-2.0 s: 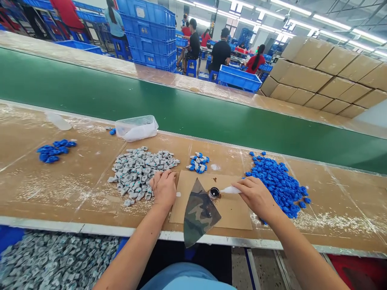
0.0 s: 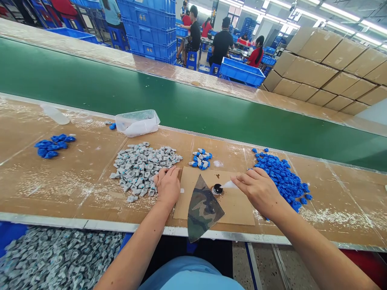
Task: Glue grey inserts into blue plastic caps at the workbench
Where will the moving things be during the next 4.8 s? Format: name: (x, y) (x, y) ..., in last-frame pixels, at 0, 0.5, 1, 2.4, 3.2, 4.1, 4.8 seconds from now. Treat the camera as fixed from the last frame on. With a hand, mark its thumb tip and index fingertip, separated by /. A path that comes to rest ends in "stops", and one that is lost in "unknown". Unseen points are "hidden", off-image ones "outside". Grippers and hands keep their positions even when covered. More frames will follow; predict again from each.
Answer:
small translucent glue bottle: (231, 184) (231, 184) (237, 171) (228, 155) stops
blue plastic cap: hidden hidden hidden (253, 171) (225, 189) (225, 192) (214, 207)
grey insert: hidden hidden hidden (193, 179) (204, 198) (204, 197) (209, 208)
left hand: (175, 176)/(180, 170) (175, 176)/(181, 170) (178, 173)/(181, 169) (193, 180)/(195, 178) (204, 200)/(207, 194) (205, 200)/(207, 193) (212, 211)/(213, 201)
right hand: (240, 181)/(231, 181) (240, 181)/(233, 180) (232, 174)/(233, 170) (256, 176)/(249, 171) (227, 192)/(222, 188) (227, 195)/(223, 191) (216, 211)/(212, 209)

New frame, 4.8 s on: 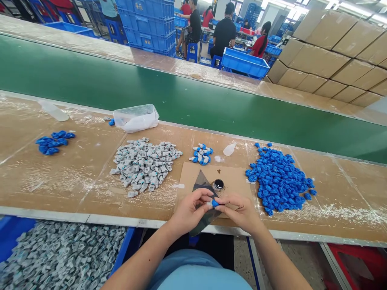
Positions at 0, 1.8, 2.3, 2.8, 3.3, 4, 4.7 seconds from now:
bunch of assembled blue and grey pieces: (201, 154) (224, 108) (232, 120) stops
blue plastic cap: hidden hidden hidden hidden (250, 184) (243, 192) (226, 186)
grey insert: hidden hidden hidden hidden hidden (195, 185) (204, 193)
left hand: (212, 206)/(213, 196) (211, 121)/(210, 115) (199, 131)/(201, 125) (173, 160)/(177, 151) (164, 173)/(174, 170) (193, 187)/(195, 182) (206, 197)/(207, 191)
right hand: (216, 207)/(213, 204) (237, 196)/(233, 192) (247, 191)/(241, 186) (248, 182)/(246, 181) (248, 185)/(244, 182) (239, 194)/(236, 187) (229, 189)/(225, 184)

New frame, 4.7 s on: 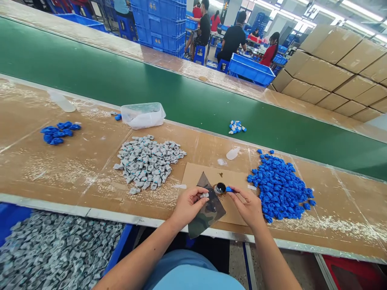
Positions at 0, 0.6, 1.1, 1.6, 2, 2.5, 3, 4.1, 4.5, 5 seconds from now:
blue plastic cap: (229, 189) (226, 190) (217, 201) (218, 206) (221, 205) (212, 160) stops
grey insert: (206, 195) (205, 195) (210, 200) (213, 205) (217, 206) (208, 159) (210, 154) stops
blue plastic cap: hidden hidden hidden hidden hidden (250, 181) (247, 182) (228, 190) (226, 189) (226, 194)
left hand: (208, 199)/(208, 193) (207, 198)/(209, 193) (212, 203)/(211, 194) (215, 207)/(215, 201) (222, 209)/(219, 202) (205, 163)/(209, 159) (184, 154)/(189, 158) (207, 195)/(210, 193) (206, 195)/(211, 194) (211, 198)/(209, 192)
right hand: (231, 193)/(227, 188) (229, 194)/(224, 188) (219, 204)/(216, 199) (219, 210)/(215, 204) (223, 211)/(217, 204) (248, 181)/(243, 177) (245, 183)/(241, 180) (230, 192)/(226, 188) (228, 192)/(224, 189) (227, 197)/(224, 193)

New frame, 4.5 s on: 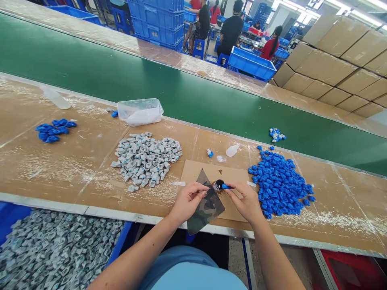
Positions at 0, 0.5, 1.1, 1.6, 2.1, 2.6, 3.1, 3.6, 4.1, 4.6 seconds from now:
blue plastic cap: (225, 186) (225, 192) (217, 202) (213, 174) (205, 151) stops
grey insert: (205, 190) (208, 192) (212, 203) (208, 175) (202, 151) stops
blue plastic cap: hidden hidden hidden hidden (251, 178) (244, 182) (226, 188) (227, 188) (222, 196) (223, 200)
grey insert: hidden hidden hidden hidden hidden (190, 155) (205, 190) (206, 194) (216, 195) (218, 202)
left hand: (205, 192)/(210, 191) (210, 195)/(208, 189) (213, 205)/(215, 195) (210, 178)/(209, 173) (192, 157)/(197, 153) (189, 159)/(194, 157) (208, 190)/(207, 191) (207, 196)/(208, 193) (219, 200)/(215, 192) (222, 204)/(218, 196)
right hand: (227, 189)/(223, 186) (226, 194)/(223, 190) (219, 207)/(216, 204) (252, 184)/(247, 182) (251, 178)/(248, 179) (243, 185)/(239, 179) (228, 190)/(224, 186) (228, 190)/(224, 187) (223, 199)/(220, 193) (223, 205)/(219, 200)

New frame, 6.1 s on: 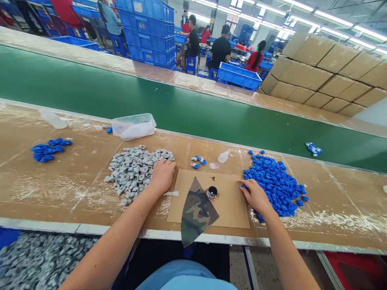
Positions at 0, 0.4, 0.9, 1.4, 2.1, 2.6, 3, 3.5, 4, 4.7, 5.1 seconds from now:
blue plastic cap: (243, 186) (241, 190) (228, 192) (218, 193) (212, 201) (212, 206) (214, 208) (212, 214) (212, 219) (196, 168) (189, 155)
grey insert: hidden (185, 181) (199, 198) (200, 196) (206, 201) (206, 206) (209, 210) (207, 214) (199, 191) (192, 169) (186, 155)
left hand: (172, 170)/(176, 171) (189, 182)/(189, 179) (202, 197)/(202, 194) (202, 198)/(202, 195) (208, 205)/(207, 198) (209, 207)/(208, 201) (213, 209)/(211, 208) (208, 216)/(209, 210) (204, 221)/(217, 218) (193, 170)/(192, 167) (173, 164)/(176, 158)
right hand: (242, 187)/(237, 184) (239, 191)/(235, 186) (228, 195)/(226, 190) (220, 195)/(216, 192) (215, 205)/(212, 200) (214, 210)/(210, 206) (216, 212)/(212, 207) (216, 218)/(213, 213) (218, 226)/(213, 222) (261, 219)/(263, 222) (258, 217)/(255, 213)

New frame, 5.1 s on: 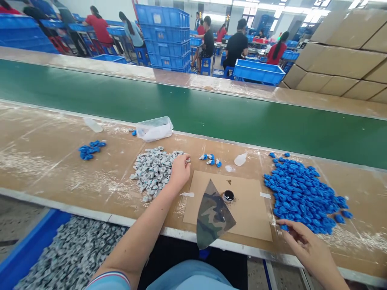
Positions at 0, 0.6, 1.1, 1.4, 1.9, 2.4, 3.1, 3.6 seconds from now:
blue plastic cap: (284, 226) (245, 200) (234, 198) (233, 198) (231, 202) (225, 214) (219, 196) (206, 164)
grey insert: (188, 160) (192, 174) (211, 200) (212, 201) (218, 205) (220, 214) (213, 197) (205, 160)
left hand: (188, 165)/(192, 159) (194, 175)/(197, 174) (213, 202)/(216, 199) (213, 203)/(216, 199) (219, 209)/(217, 202) (220, 217)/(225, 207) (217, 199)/(214, 191) (191, 168)/(195, 162)
right hand: (281, 228)/(277, 223) (246, 203)/(242, 197) (236, 201)/(232, 196) (235, 201)/(230, 197) (233, 207)/(230, 201) (227, 219)/(224, 216) (251, 212)/(244, 208) (277, 218)/(277, 216)

